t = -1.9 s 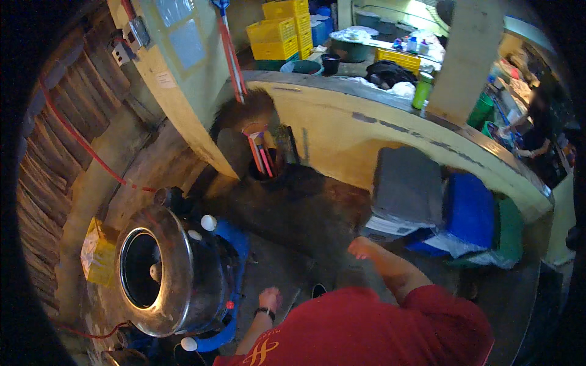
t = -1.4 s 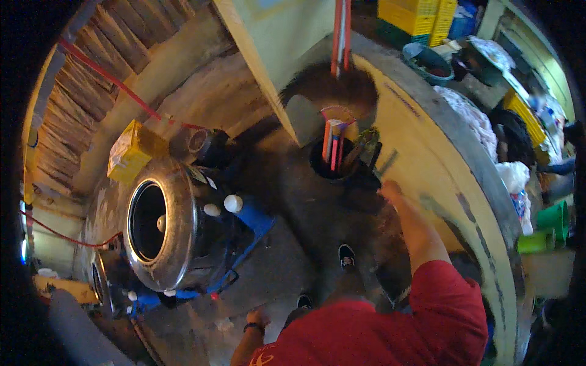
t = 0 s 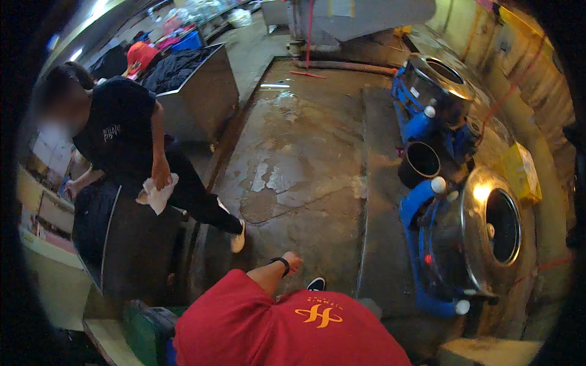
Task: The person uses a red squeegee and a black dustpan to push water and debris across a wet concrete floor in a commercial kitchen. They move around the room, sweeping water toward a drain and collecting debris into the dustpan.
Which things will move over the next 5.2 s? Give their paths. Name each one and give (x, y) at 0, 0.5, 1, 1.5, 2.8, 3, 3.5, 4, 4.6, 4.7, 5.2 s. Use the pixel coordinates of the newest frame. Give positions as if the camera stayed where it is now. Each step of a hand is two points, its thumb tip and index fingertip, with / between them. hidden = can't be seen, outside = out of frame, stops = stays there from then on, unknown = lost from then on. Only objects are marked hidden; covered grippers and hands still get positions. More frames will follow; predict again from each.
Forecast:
black dustpan: (369, 307) (426, 279) (361, 134) (323, 80) (269, 97) (270, 99) (277, 101) (272, 94) (282, 87) (288, 85) (301, 86)
red long-handled squeegee: (309, 38) (309, 38) (309, 38) (309, 38) (309, 38) (309, 38) (311, 29) (347, 36) (382, 92) (384, 99) (371, 92)
left hand: (301, 260)/(302, 262) (282, 210)/(281, 212) (275, 208)/(274, 207) (316, 77)/(318, 87) (272, 74)/(273, 74) (277, 72)/(278, 73) (276, 75)/(277, 76) (270, 78)/(270, 78) (282, 73)/(281, 74) (287, 71)/(286, 73) (296, 70)/(295, 73)
right hand: (416, 365)/outside (415, 259)/(418, 261) (380, 143)/(381, 143) (330, 80)/(332, 80) (308, 20)/(308, 19) (313, 19)/(312, 18) (308, 18)/(307, 18) (336, 23)/(340, 23) (379, 65)/(383, 69) (384, 72)/(387, 76) (368, 69)/(371, 72)

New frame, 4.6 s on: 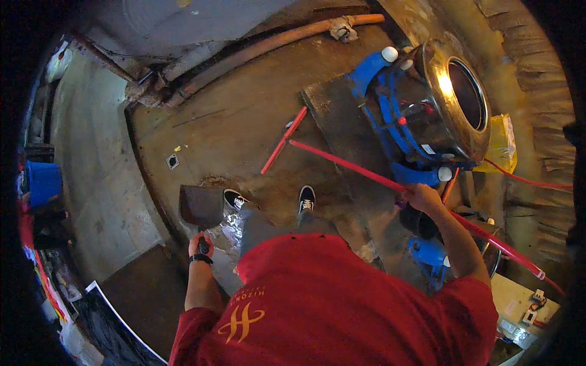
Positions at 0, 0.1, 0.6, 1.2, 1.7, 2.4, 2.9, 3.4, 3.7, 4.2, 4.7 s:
black dustpan: (201, 210) (207, 202) (234, 196) (221, 220) (233, 174) (237, 162) (243, 184) (237, 149) (239, 156) (239, 171) (233, 159)
red long-handled squeegee: (380, 178) (383, 184) (343, 147) (364, 88) (368, 57) (302, 87) (409, 70) (381, 49) (350, 59) (368, 71) (378, 46)
left hand: (202, 232)/(202, 234) (208, 229)/(209, 231) (230, 237)/(233, 238) (229, 239)/(231, 241) (245, 207)/(247, 208) (251, 194)/(258, 194) (246, 203)/(248, 204) (241, 188)/(244, 189) (246, 194)/(249, 195) (241, 199)/(243, 201) (241, 195)/(246, 198)
right hand: (404, 196)/(406, 192) (407, 198)/(408, 194) (354, 152)/(357, 149) (396, 87)/(398, 87) (387, 51)/(387, 51) (317, 68)/(317, 68) (417, 58)/(423, 65) (388, 40)/(389, 44) (356, 47)/(361, 47) (379, 55)/(382, 57) (397, 38)/(400, 41)

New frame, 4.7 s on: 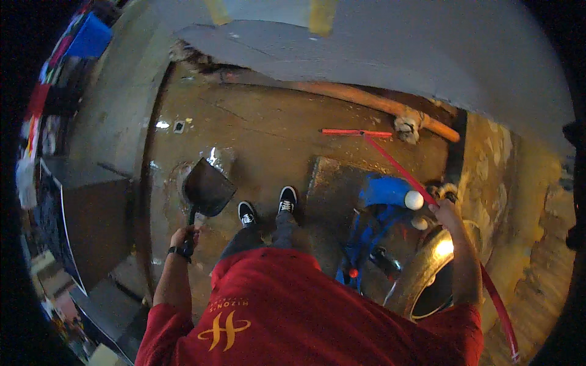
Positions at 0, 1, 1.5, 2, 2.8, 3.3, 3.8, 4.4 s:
black dustpan: (206, 190) (187, 229) (187, 234) (178, 226) (184, 242) (180, 257) (242, 302) (245, 321)
red long-handled squeegee: (417, 186) (239, 145) (281, 186) (214, 147) (225, 179) (229, 160) (191, 247) (177, 287)
left hand: (191, 225)/(193, 229) (195, 259)/(197, 262) (193, 259)/(195, 261) (189, 257)/(192, 259) (192, 263)/(193, 265) (202, 277)/(205, 277) (255, 304)/(258, 304) (265, 327)/(268, 324)
right hand: (431, 206)/(433, 210) (270, 160)/(277, 152) (309, 215)/(320, 208) (231, 161)/(240, 154) (246, 201)/(253, 193) (262, 173)/(264, 159) (208, 230)/(202, 222) (176, 283)/(176, 277)

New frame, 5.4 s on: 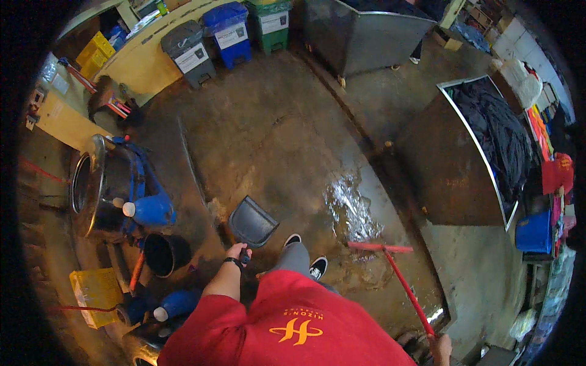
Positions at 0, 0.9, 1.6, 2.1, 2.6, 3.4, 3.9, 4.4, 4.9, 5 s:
black dustpan: (252, 224) (223, 164) (236, 151) (231, 96) (246, 75) (227, 79) (238, 80) (269, 67) (285, 109) (283, 121)
red long-handled squeegee: (414, 303) (327, 84) (301, 7) outside outside (303, 17) (331, 50) (355, 110) (391, 206) (400, 236)
left hand: (245, 244)/(244, 246) (217, 184)/(220, 188) (233, 162)/(236, 162) (231, 106)/(234, 106) (244, 80)/(248, 80) (224, 89)/(227, 90) (227, 85)/(226, 90) (252, 72)/(250, 75) (263, 106)/(261, 109) (264, 116)/(262, 118)
right hand: (429, 336)/(435, 338) (348, 98)/(352, 98) (311, 5)/(313, 5) outside outside (320, 18)/(327, 23) (349, 61)/(357, 69) (362, 132)/(368, 150) (392, 233)/(394, 255) (398, 261)/(399, 282)

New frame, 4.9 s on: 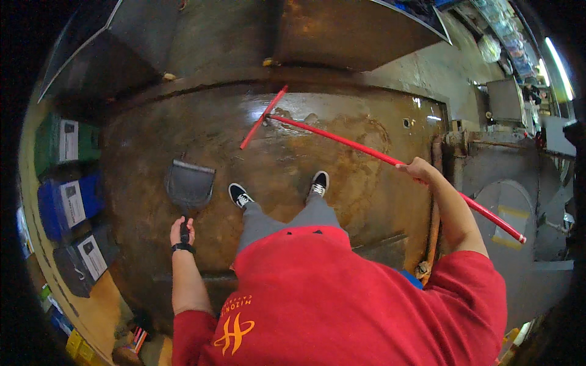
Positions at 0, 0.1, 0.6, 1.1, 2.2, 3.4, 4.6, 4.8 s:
black dustpan: (190, 188) (204, 195) (260, 186) (325, 132) (411, 125) (455, 122) (454, 110) (454, 109)
red long-handled squeegee: (380, 156) (393, 160) (443, 175) (469, 219) (474, 236) (414, 172) stops
left hand: (181, 217)/(182, 218) (193, 219)/(195, 221) (243, 205)/(244, 208) (308, 140)/(308, 142) (402, 120)/(399, 122) (448, 131)/(445, 134) (414, 161)/(413, 164) (410, 167)/(410, 169)
right hand: (397, 168)/(412, 178) (415, 172)/(428, 182) (469, 183)/(475, 192) (496, 212)/(500, 217) (504, 220)/(508, 220) (446, 135)/(446, 137) (471, 119)/(470, 119) (468, 115)/(468, 115)

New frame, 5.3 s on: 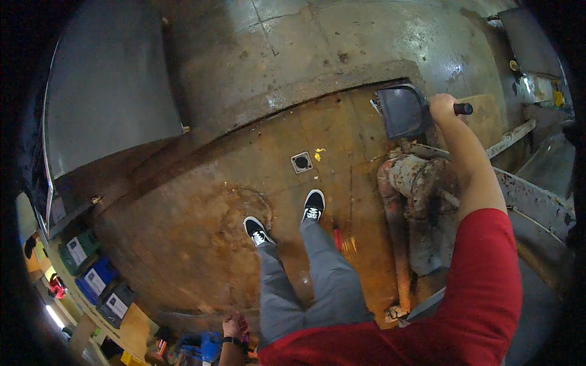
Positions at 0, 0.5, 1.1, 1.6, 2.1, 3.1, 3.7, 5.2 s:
black dustpan: (405, 111) (342, 138) (233, 195) (195, 232) (220, 267) (293, 356) outside (297, 180)
left hand: (236, 312)/(238, 314) (235, 304)/(235, 304) (238, 322)/(242, 324) (171, 277)/(171, 278) (155, 267)/(156, 267) (189, 288)/(188, 281) (223, 323)/(222, 316) (61, 206)/(43, 191)
right hand: (436, 111)/(437, 108) (382, 142)/(381, 135) (306, 206)/(306, 200) (278, 282)/(284, 268) (269, 328)/(281, 323) outside/(284, 365) outside (317, 270)/(322, 268)

